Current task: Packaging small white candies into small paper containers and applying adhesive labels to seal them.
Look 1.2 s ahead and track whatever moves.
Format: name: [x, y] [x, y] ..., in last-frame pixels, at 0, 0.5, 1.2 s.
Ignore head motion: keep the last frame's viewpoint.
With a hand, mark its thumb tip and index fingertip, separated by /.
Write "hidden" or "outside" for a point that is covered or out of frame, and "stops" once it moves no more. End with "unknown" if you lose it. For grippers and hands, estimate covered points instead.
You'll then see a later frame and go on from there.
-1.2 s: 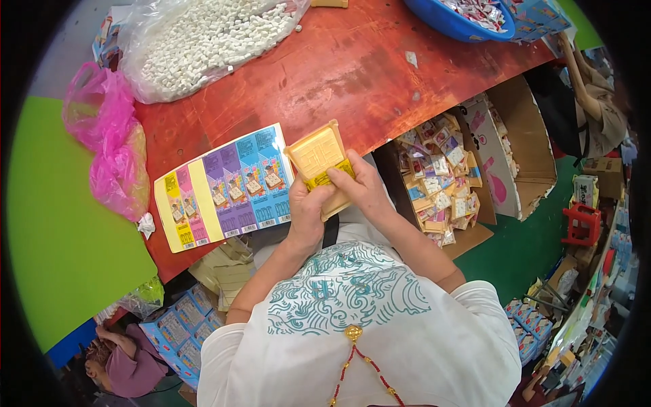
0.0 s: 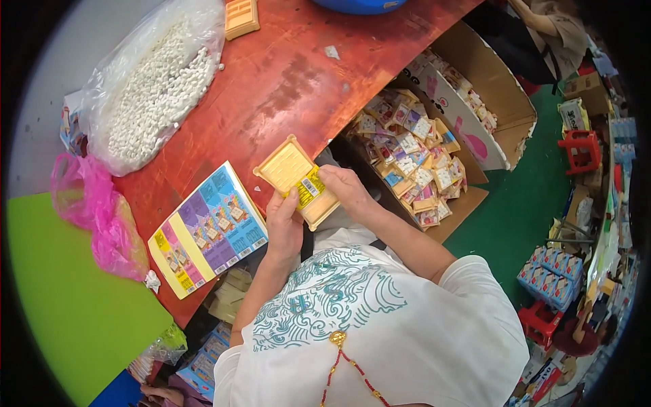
yellow waffle-shaped candy box with yellow label: [298, 183] [306, 182] [431, 141]
left hand: [291, 189]/[298, 171] [309, 191]/[307, 172] [345, 221]/[353, 200]
right hand: [320, 172]/[307, 182] [319, 181]/[320, 186] [433, 167]/[441, 159]

